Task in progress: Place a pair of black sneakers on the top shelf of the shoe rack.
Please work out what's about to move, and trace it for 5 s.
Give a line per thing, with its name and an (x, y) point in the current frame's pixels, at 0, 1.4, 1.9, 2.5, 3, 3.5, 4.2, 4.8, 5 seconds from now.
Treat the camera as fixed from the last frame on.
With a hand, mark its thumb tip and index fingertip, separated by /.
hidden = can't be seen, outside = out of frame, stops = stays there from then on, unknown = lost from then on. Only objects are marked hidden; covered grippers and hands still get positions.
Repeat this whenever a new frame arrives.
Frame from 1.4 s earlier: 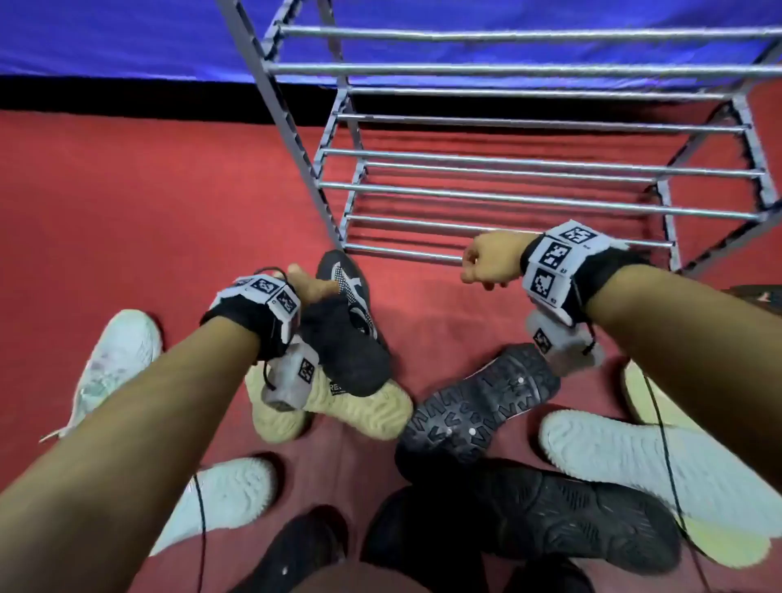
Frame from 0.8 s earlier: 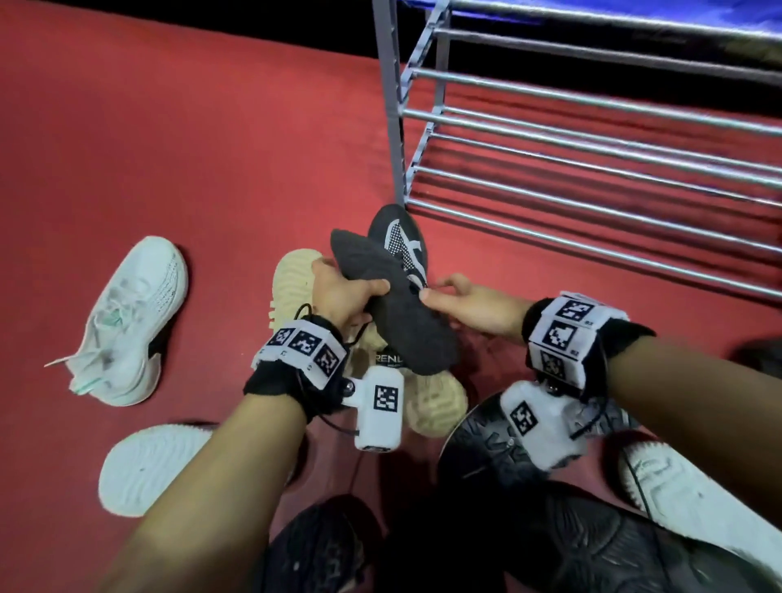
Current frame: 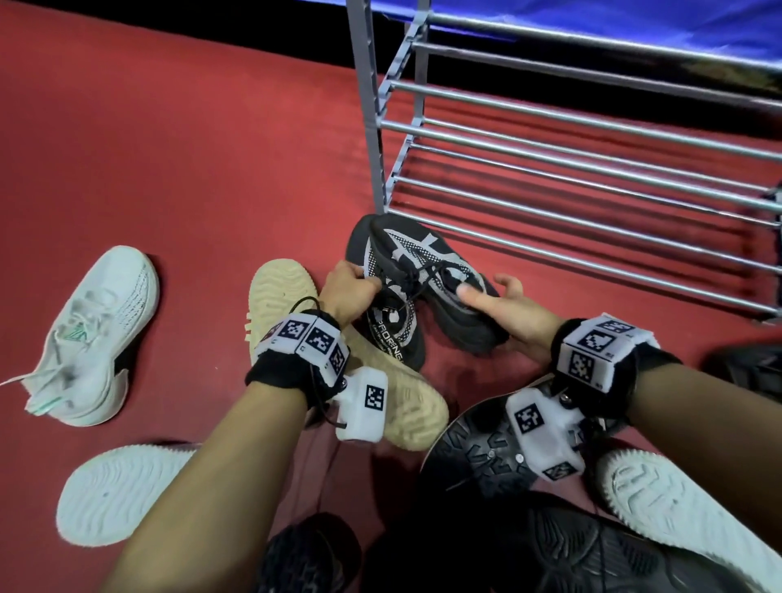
black sneaker with grey pattern: (437, 279) (685, 290) (767, 249) (739, 213) (768, 220) outside outside outside outside
black sneaker with grey pattern: (389, 306) (408, 253) (548, 188) (666, 143) (733, 128) (703, 150) (703, 150) (672, 137) (758, 93)
left hand: (384, 281)/(373, 285) (451, 331)/(380, 266) (588, 302)/(526, 200) (669, 197)/(643, 152) (720, 162)/(696, 125) (737, 294)/(711, 269) outside/(759, 233) (651, 222)/(616, 153) (746, 172)/(706, 102)
right hand: (452, 292)/(484, 285) (746, 214)/(774, 199) outside outside outside outside outside outside outside

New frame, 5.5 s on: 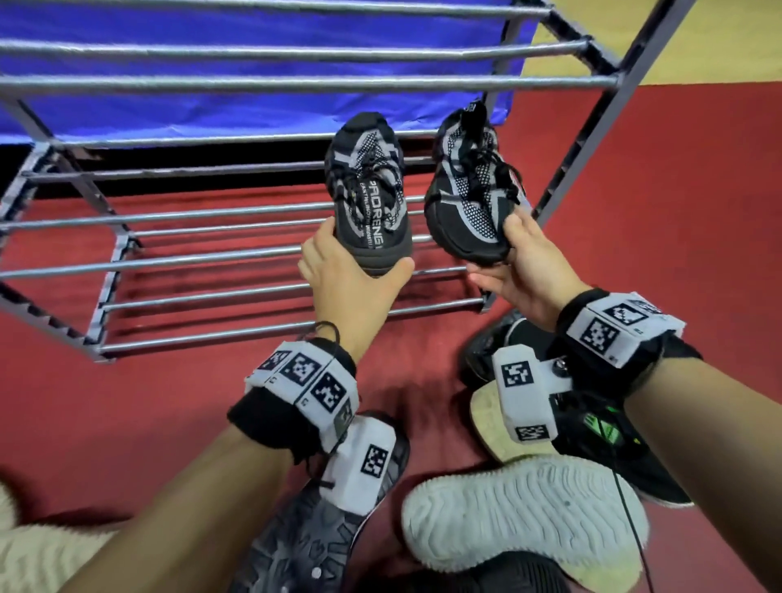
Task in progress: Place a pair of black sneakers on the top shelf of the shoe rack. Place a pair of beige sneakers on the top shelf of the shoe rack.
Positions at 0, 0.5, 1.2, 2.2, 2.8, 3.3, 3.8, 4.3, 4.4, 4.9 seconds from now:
beige sneaker: (49, 556) (49, 556) (49, 556) (49, 556) (49, 556) (49, 556) (49, 556) (49, 556) (49, 556) (74, 563)
white sneaker with ribbed sole: (523, 514) (523, 514) (523, 514) (495, 518) (519, 412) (417, 429) stops
black sneaker with studded tread and white midsole: (315, 520) (315, 520) (315, 520) (324, 535) (309, 536) (295, 541) (254, 581) stops
left hand: (408, 257)/(338, 219) (408, 263)/(353, 226) (406, 249)/(346, 226) (357, 476)/(334, 435) (334, 473)/(324, 474) (302, 466)/(304, 460) (34, 498)/outside outside outside outside
right hand: (505, 213)/(497, 202) (516, 218)/(509, 195) (521, 219)/(513, 195) (429, 523)/(429, 464) (486, 354)/(503, 323) (489, 400)/(482, 400) (447, 428)/(467, 402) (330, 460)/(354, 395) (258, 490)/(277, 413) outside/(111, 541)

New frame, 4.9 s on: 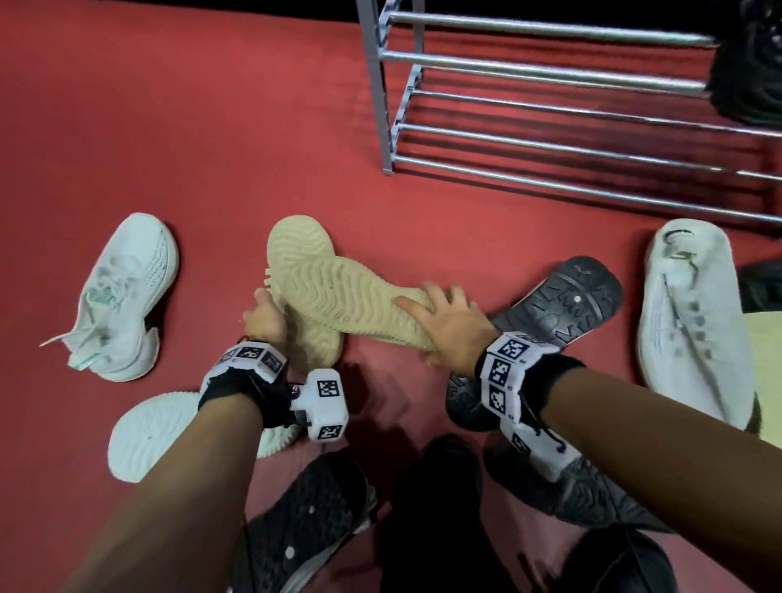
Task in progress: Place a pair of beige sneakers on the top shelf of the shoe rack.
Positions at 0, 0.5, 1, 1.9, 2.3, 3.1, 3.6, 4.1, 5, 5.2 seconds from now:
beige sneaker: (360, 301) (424, 215) (477, 252) (477, 252) (477, 252) (469, 251) (465, 248) (477, 263) (658, 45) outside
beige sneaker: (302, 287) (312, 290) (320, 284) (463, 276) (450, 247) (360, 260) (359, 259) (367, 244) (441, 58) (472, 9)
left hand: (259, 289)/(269, 309) (287, 285)/(283, 298) (337, 295)/(295, 290) (396, 277)/(382, 199) (451, 254)/(467, 264) (347, 277)/(355, 278) (354, 300)/(343, 281) (363, 291)/(360, 266) (400, 91)/(425, 80) (425, 34)/(453, 39)
right hand: (422, 358)/(395, 294) (478, 231)/(446, 240) (496, 290)/(482, 312) (510, 263)/(493, 263) (480, 269)/(512, 211) (463, 279)/(476, 280) (444, 291)/(488, 290) (491, 272)/(486, 283) (669, 122)/(601, 121) (672, 71)/(623, 73)

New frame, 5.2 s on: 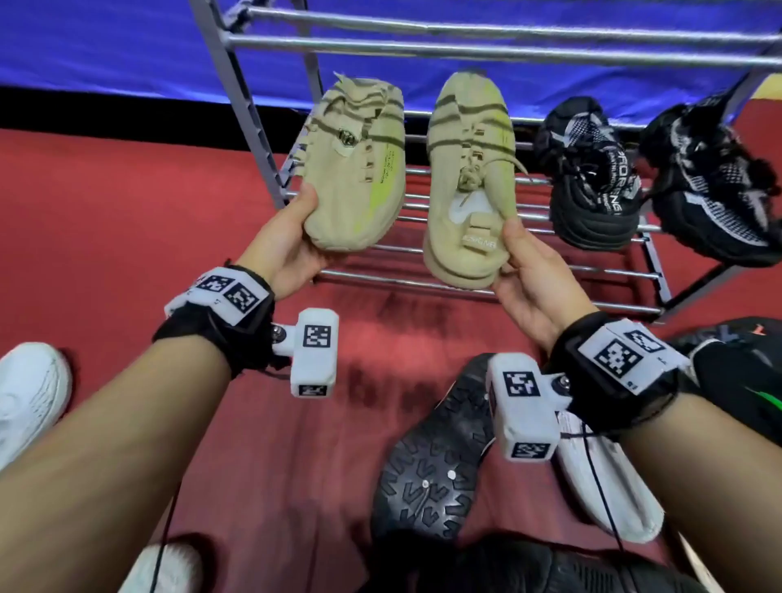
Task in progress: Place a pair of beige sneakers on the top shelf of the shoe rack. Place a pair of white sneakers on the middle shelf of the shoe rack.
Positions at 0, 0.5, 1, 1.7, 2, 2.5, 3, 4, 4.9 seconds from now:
beige sneaker: (470, 180) (468, 181) (467, 165) (467, 158) (467, 188) stops
beige sneaker: (354, 164) (358, 167) (361, 151) (360, 144) (356, 187) stops
white sneaker with ribbed sole: (161, 571) (161, 571) (161, 571) (161, 571) (161, 571) outside (135, 574) (300, 412) (299, 404)
left hand: (312, 185)/(341, 184) (318, 189)/(316, 201) (343, 208)/(331, 186) (322, 208)/(330, 204) (267, 317)/(280, 320) outside/(170, 530) (174, 581)/(182, 504) (261, 459)/(268, 428) (15, 485)/outside
right hand: (508, 217)/(477, 214) (474, 195)/(466, 199) (462, 199)/(471, 176) (452, 222)/(491, 211) (394, 351)/(393, 352) (306, 481)/(308, 485) (374, 481)/(377, 469) (351, 426)/(366, 407) (317, 410)/(337, 380)

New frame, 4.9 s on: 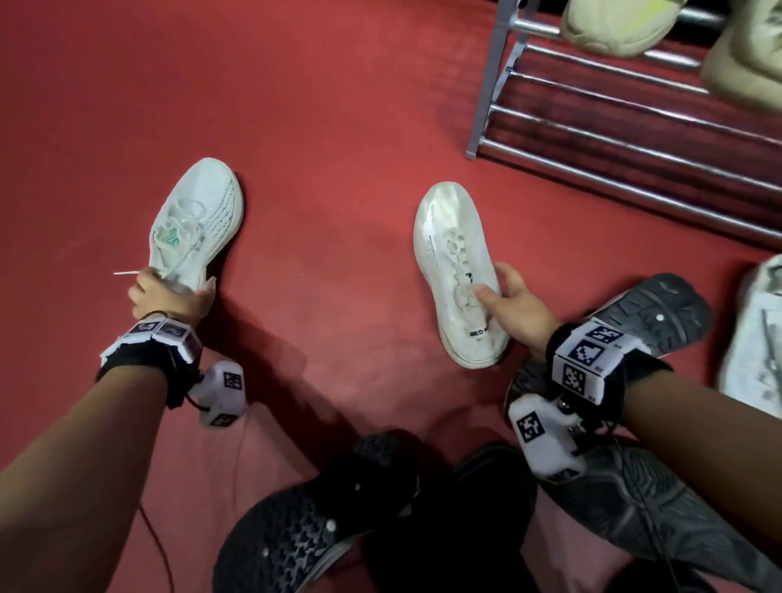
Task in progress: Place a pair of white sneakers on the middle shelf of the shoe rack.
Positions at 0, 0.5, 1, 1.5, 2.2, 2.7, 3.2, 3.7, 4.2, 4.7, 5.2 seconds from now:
white sneaker with ribbed sole: (758, 336) (758, 336) (775, 356) (735, 334) outside (719, 250) (687, 203) (644, 179) (639, 168) (649, 141) (648, 144)
white sneaker with ribbed sole: (459, 274) (467, 274) (471, 272) (472, 272) (484, 260) (622, 209) (589, 125) (560, 118) (561, 118) (565, 116) (572, 114)
left hand: (210, 279)/(152, 274) (476, 260)/(438, 234) (519, 314)/(439, 253) (504, 305)/(427, 285) (507, 307)/(444, 299) (590, 268)/(552, 240) (581, 165)/(547, 155) (549, 154)/(507, 135) (534, 161)/(507, 149) (535, 156)/(509, 144) (531, 162)/(513, 150)
right hand: (475, 284)/(491, 263) (661, 309)/(678, 289) (764, 373)/outside (724, 342)/(775, 341) outside (781, 269)/(752, 243) (730, 223)/(731, 196) (676, 196)/(689, 167) (641, 203)/(651, 181) (652, 192)/(661, 158) (656, 197)/(660, 188)

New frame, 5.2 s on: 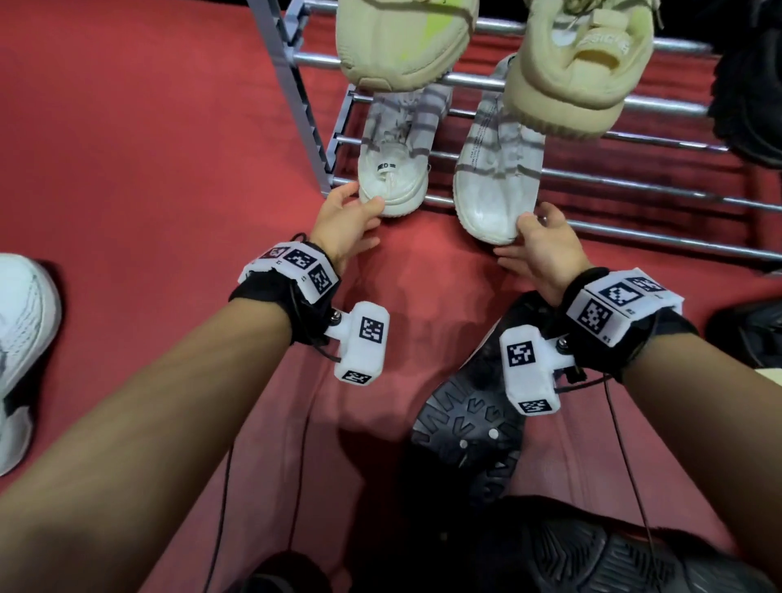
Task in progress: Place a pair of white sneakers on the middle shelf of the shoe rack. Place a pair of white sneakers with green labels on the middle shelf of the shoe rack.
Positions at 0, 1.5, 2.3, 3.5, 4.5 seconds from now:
white sneaker with green label and black sole: hidden outside (293, 434) (332, 363) (324, 367)
black sneaker with studded tread and white midsole: (474, 413) (489, 405) (488, 402) (429, 375) (391, 386)
left hand: (382, 199)/(365, 185) (304, 483)/(306, 456) (311, 433)/(355, 385) (381, 416)/(322, 333) (159, 352)/(155, 329)
right hand: (522, 216)/(529, 202) (496, 354)/(565, 332) (527, 346)/(566, 341) (420, 349)/(489, 280) (317, 382)/(322, 353)

